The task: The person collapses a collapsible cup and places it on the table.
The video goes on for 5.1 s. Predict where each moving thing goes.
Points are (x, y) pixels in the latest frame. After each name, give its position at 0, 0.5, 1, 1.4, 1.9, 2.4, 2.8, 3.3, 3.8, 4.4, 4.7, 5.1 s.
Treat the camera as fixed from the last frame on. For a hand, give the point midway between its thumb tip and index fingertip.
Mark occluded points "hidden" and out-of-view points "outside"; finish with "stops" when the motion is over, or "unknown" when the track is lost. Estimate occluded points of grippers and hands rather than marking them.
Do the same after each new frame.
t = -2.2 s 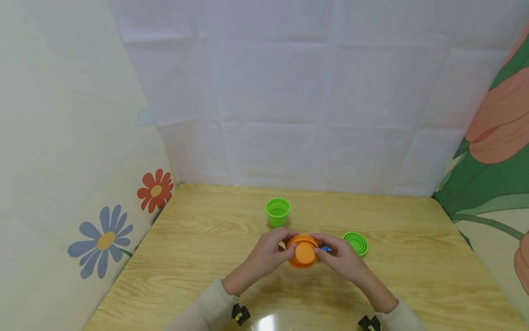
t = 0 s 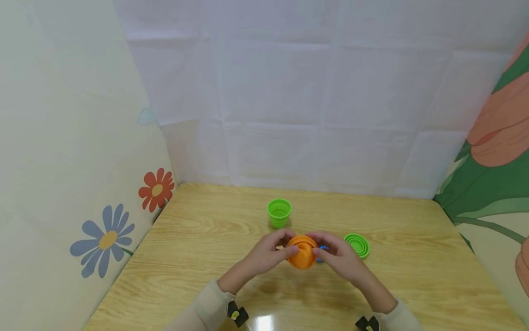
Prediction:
orange collapsible cup: (303, 252) (302, 249) (304, 254) (303, 253) (304, 256) (302, 257) (301, 259) (300, 257) (302, 255) (296, 253) (293, 248) (291, 247)
left hand: (283, 243) (283, 244) (282, 243) (281, 242) (282, 247) (281, 249) (279, 252) (277, 248) (278, 245) (270, 246) (266, 245) (263, 249)

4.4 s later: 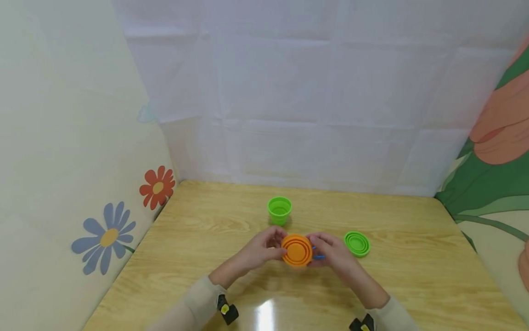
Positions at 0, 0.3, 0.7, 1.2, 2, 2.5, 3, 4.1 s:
orange collapsible cup: (297, 251) (293, 246) (292, 246) (288, 248) (276, 242) (269, 241) (269, 241) (274, 242)
left hand: (271, 244) (267, 243) (264, 247) (261, 253) (246, 233) (243, 236) (242, 236) (245, 227)
right hand: (288, 236) (286, 236) (282, 237) (278, 237) (268, 234) (260, 234) (259, 234) (268, 227)

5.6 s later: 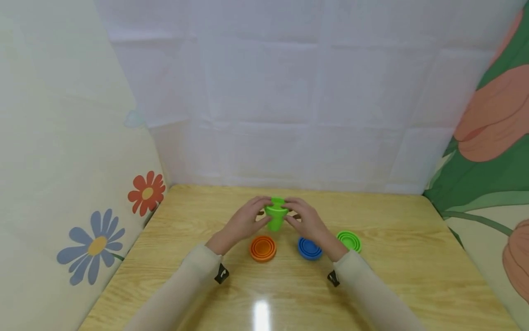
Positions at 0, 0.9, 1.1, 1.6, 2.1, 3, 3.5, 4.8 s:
green collapsible cup: (276, 215) (285, 245) (287, 248) (290, 264) (296, 264) (296, 263) (296, 261) (292, 264)
left hand: (256, 211) (265, 233) (267, 236) (268, 250) (271, 254) (275, 251) stops
right hand: (265, 211) (275, 231) (277, 234) (279, 250) (283, 251) (284, 248) (288, 246) (282, 247)

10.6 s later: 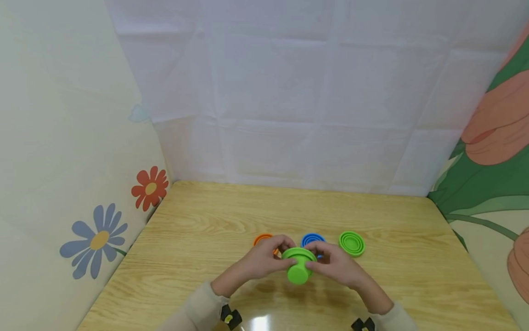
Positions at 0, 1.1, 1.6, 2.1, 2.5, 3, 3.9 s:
green collapsible cup: (299, 265) (300, 256) (300, 254) (298, 253) (299, 256) (298, 256) (299, 250)
left hand: (279, 254) (278, 247) (277, 245) (277, 245) (279, 246) (278, 248) (278, 241)
right hand: (285, 257) (287, 246) (287, 245) (289, 243) (287, 244) (286, 244) (289, 240)

